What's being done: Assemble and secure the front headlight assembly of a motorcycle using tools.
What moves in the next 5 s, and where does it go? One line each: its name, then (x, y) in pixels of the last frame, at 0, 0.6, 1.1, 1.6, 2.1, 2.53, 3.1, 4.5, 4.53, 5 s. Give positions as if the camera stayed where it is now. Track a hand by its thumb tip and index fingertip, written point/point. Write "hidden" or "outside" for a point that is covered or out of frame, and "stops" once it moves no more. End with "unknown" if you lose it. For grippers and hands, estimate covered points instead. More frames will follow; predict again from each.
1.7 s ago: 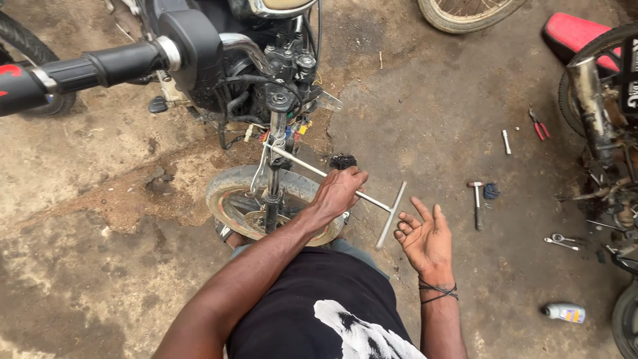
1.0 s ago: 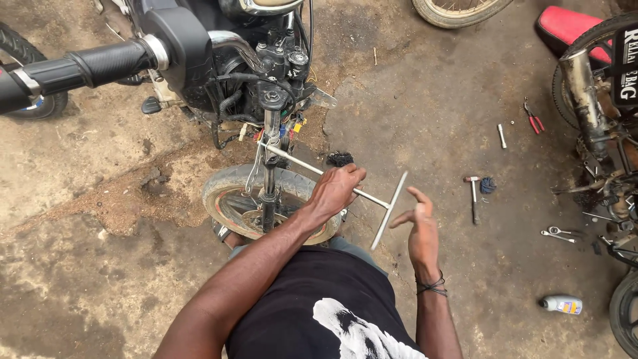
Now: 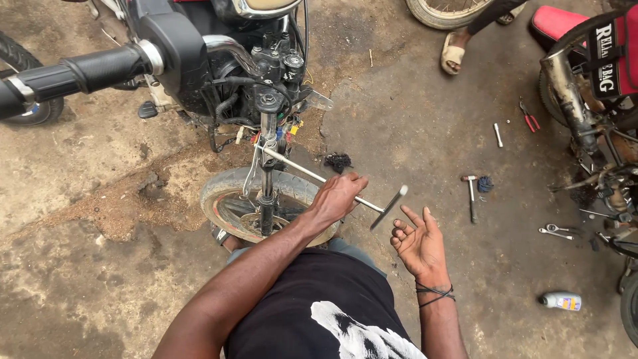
T-handle socket wrench: (337, 187) (337, 189) (336, 190) (337, 190) (338, 189) (333, 188) (337, 194) (400, 251) (400, 259) (383, 233)
left hand: (348, 195)/(360, 186) (352, 202)/(360, 188) (348, 198)/(360, 189) (355, 201)/(367, 189) (354, 201)/(369, 190) (346, 195)/(347, 178) (276, 157)/(281, 153) (314, 203)/(376, 274) (328, 211)/(393, 291) (272, 175)/(308, 212)
right hand: (428, 210)/(403, 207) (424, 211)/(390, 210) (450, 210)/(427, 212) (432, 211)/(409, 213) (381, 210)/(399, 192) (374, 205)/(366, 205) (377, 203)/(367, 202) (408, 221)/(402, 232) (400, 224)/(395, 236) (438, 225)/(427, 235)

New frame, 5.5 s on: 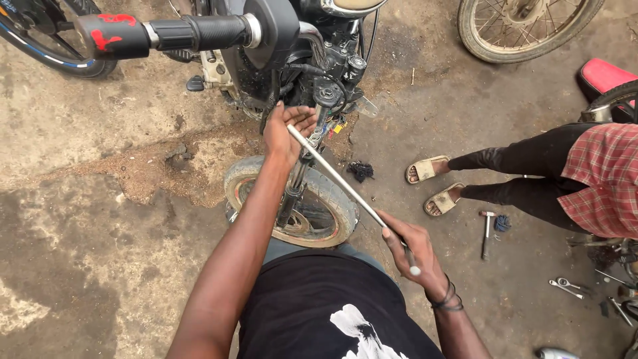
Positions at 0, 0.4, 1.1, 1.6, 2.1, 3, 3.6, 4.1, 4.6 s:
T-handle socket wrench: (354, 194) (353, 175) (347, 171) (369, 193) (361, 191) (363, 188) (330, 141) (334, 143) (347, 139)
left hand: (277, 104)/(300, 110) (286, 101)/(306, 102) (289, 101)/(305, 101) (296, 133)/(295, 136) (300, 132)/(301, 130) (306, 134)/(301, 126) (308, 139)/(303, 131) (315, 142)/(307, 142) (311, 145)/(307, 139)
right hand: (382, 232)/(378, 212) (375, 211)/(372, 188) (372, 209)/(366, 183) (394, 227)/(390, 210) (394, 221)/(387, 209) (345, 192)/(347, 188) (309, 144)/(326, 141) (319, 146)/(326, 142) (323, 148)/(326, 144)

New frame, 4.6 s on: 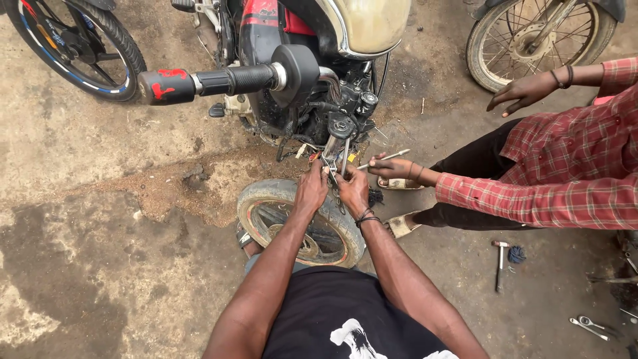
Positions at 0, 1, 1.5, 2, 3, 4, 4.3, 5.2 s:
T-handle socket wrench: (359, 168) (335, 180) (363, 191) (348, 196) (339, 178) (342, 177) (341, 177) (344, 181)
silver perforated headlight bracket: (331, 174) (328, 179) (329, 179) (327, 177) (319, 179) (321, 175) (322, 169) (327, 170)
left hand: (325, 173)/(320, 167) (317, 164)/(319, 172) (301, 184)/(308, 191) (331, 191)/(316, 195) (320, 204)/(316, 204) (324, 204)/(322, 206) (324, 205)/(321, 206) (333, 201)/(329, 203)
right hand: (336, 176)/(339, 172) (336, 189)/(338, 177) (341, 193)/(347, 188) (335, 203)/(337, 200) (327, 182)/(335, 178) (331, 180)/(337, 174) (331, 177)/(336, 175) (332, 180)/(334, 179)

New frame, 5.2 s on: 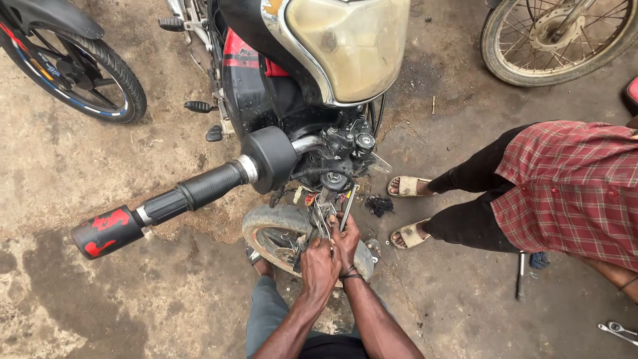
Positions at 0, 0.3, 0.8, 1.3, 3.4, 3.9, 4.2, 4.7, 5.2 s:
T-handle socket wrench: (345, 217) (346, 218) (346, 216) (346, 217) hidden hidden hidden (352, 194) (353, 195)
silver perforated headlight bracket: (322, 219) (322, 220) (323, 220) (320, 218) hidden hidden hidden (323, 200) (331, 207)

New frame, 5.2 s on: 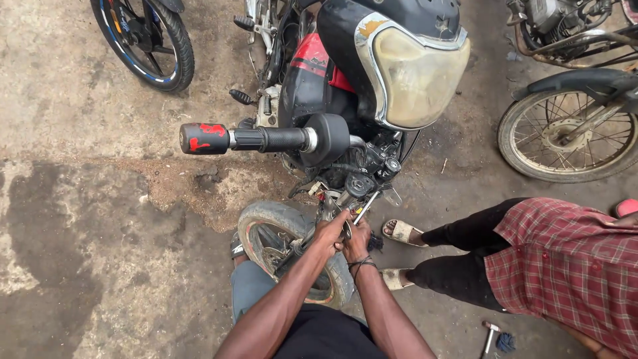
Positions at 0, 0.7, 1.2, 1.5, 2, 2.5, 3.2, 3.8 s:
T-handle socket wrench: (360, 215) (356, 217) (349, 225) (350, 226) (342, 227) (376, 256) (456, 306) (467, 323)
silver perforated headlight bracket: (339, 219) (340, 217) (339, 215) (341, 211) (342, 210) (332, 270) (466, 312) (490, 322)
small silver bolt: hidden hidden hidden hidden hidden hidden (412, 264) (458, 277)
left hand: (347, 216)/(347, 228) (345, 210)/(343, 224) (331, 195)/(310, 210) (326, 190)/(325, 207) (319, 189)/(323, 202) (313, 250)/(314, 252) (417, 272)/(422, 262) (455, 278)/(460, 277)
right hand: (347, 217)/(350, 220) (346, 211)/(347, 215) (346, 215)/(344, 215) (346, 215)/(345, 218) (342, 213)/(343, 214) (372, 245)/(366, 251) (439, 302)/(439, 293) (462, 310)/(460, 300)

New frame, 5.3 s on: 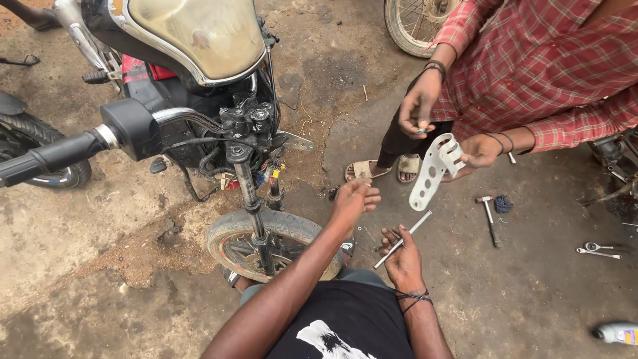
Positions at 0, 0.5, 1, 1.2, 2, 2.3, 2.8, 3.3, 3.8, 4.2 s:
T-handle socket wrench: (403, 239) (367, 213) (319, 225) (314, 217) (317, 221) (330, 227) (347, 167) (345, 178) (347, 152) (341, 169)
left hand: (364, 183)/(370, 180) (372, 207)/(360, 186) (324, 206)/(332, 205) (319, 212)/(324, 213) (321, 221)/(324, 223) (334, 239)/(335, 220) (89, 150)/(56, 136) (42, 131)/(31, 153) (23, 135)/(26, 154) (22, 136)/(26, 156)
right hand: (403, 226)/(396, 229) (371, 208)/(360, 208) (408, 220)/(400, 208) outside unknown

